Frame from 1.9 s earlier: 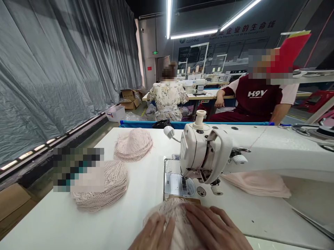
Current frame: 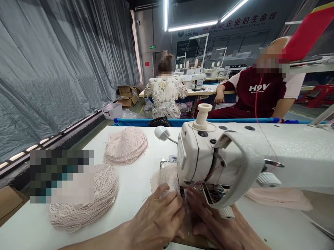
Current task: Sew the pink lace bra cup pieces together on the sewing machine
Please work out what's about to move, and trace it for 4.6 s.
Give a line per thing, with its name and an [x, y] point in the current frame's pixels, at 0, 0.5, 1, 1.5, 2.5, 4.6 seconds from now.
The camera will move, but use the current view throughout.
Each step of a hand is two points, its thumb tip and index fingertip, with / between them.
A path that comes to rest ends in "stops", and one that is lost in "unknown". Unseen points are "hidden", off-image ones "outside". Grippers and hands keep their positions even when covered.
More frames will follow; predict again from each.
left hand: [187, 224]/[183, 213] [189, 219]/[184, 214] [187, 217]/[184, 219] [189, 219]/[188, 214] [186, 218]/[184, 219] [178, 208]/[175, 204]
right hand: [191, 213]/[188, 203] [196, 214]/[202, 224] [202, 213]/[211, 228] [212, 214]/[220, 228] [203, 231]/[190, 206] [205, 226]/[201, 217]

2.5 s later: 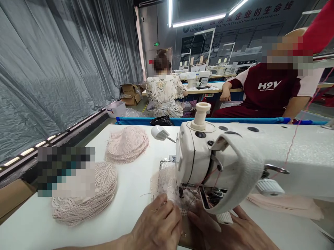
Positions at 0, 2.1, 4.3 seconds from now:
left hand: [183, 219]/[181, 220] [175, 209]/[173, 205] unknown
right hand: [200, 233]/[188, 207] [203, 228]/[199, 218] unknown

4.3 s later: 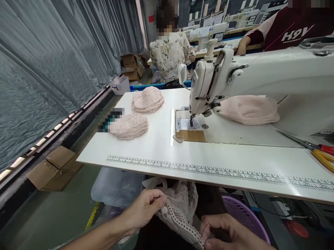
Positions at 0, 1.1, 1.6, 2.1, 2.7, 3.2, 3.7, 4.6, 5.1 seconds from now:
pink lace bra cup with mesh lining: [178, 222] [190, 227] hidden hidden [195, 230] [198, 233] [197, 236] [197, 238] [198, 234]
pink lace bra cup with mesh lining: [185, 197] [185, 197] [180, 198] [179, 198] [182, 217] hidden hidden hidden hidden
left hand: [172, 196]/[167, 210] [164, 191]/[166, 200] [173, 197]/[170, 192] [177, 199]/[174, 200] [193, 212]/[185, 218] [194, 212]/[190, 222] [196, 233]/[192, 223] [198, 235]/[192, 223] [197, 229]/[191, 221]

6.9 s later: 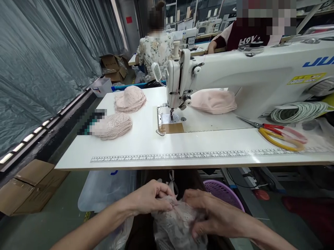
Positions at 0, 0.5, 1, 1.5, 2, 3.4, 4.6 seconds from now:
pink lace bra cup with mesh lining: [178, 226] [176, 215] [180, 216] [180, 215] [176, 206] stops
left hand: [176, 214]/[176, 210] [177, 209]/[174, 205] [177, 208]/[178, 204] [176, 207]/[173, 199] [175, 200]/[172, 198] [176, 194]/[176, 193] [182, 199]/[175, 200]
right hand: [189, 239]/[197, 226] [186, 211]/[188, 210] [187, 219]/[191, 214] [186, 208]/[193, 210] [195, 204]/[194, 196] [182, 195]/[186, 200] [184, 194]/[186, 193]

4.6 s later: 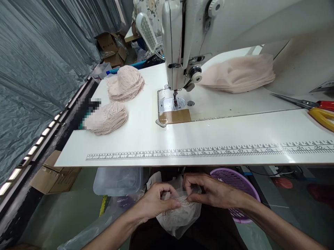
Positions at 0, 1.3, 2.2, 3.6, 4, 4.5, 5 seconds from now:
pink lace bra cup with mesh lining: [178, 211] [181, 226] [180, 226] [183, 226] [184, 226] [181, 226] [180, 226]
left hand: [186, 204]/[178, 203] [185, 233]/[176, 226] [181, 215]/[181, 220] [186, 231]/[179, 226] [183, 230]/[179, 220] [179, 230]/[178, 217] [176, 234]/[170, 221]
right hand: [189, 197]/[192, 196] [194, 233]/[195, 223] [186, 225]/[190, 223] [194, 233]/[196, 228] [194, 237]/[200, 223] [185, 227]/[192, 227] [183, 220]/[196, 225]

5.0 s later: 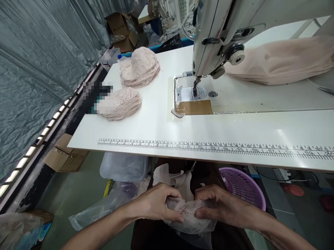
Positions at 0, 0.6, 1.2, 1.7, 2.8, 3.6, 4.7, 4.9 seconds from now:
pink lace bra cup with mesh lining: [190, 217] [190, 214] [190, 215] [190, 214] [192, 214] [192, 212] [189, 211] [188, 209]
left hand: [187, 224]/[179, 211] [180, 212]/[179, 209] [191, 214]/[177, 211] [192, 217]/[179, 210] [194, 213]/[172, 206] [190, 217]/[178, 208] [196, 214]/[178, 208] [193, 209]/[183, 205]
right hand: [194, 212]/[207, 218] [193, 209]/[207, 216] [191, 211]/[199, 214] [191, 212]/[194, 215] [193, 212]/[197, 219] [195, 212]/[199, 216] [193, 213]/[193, 216] [195, 211]/[201, 214]

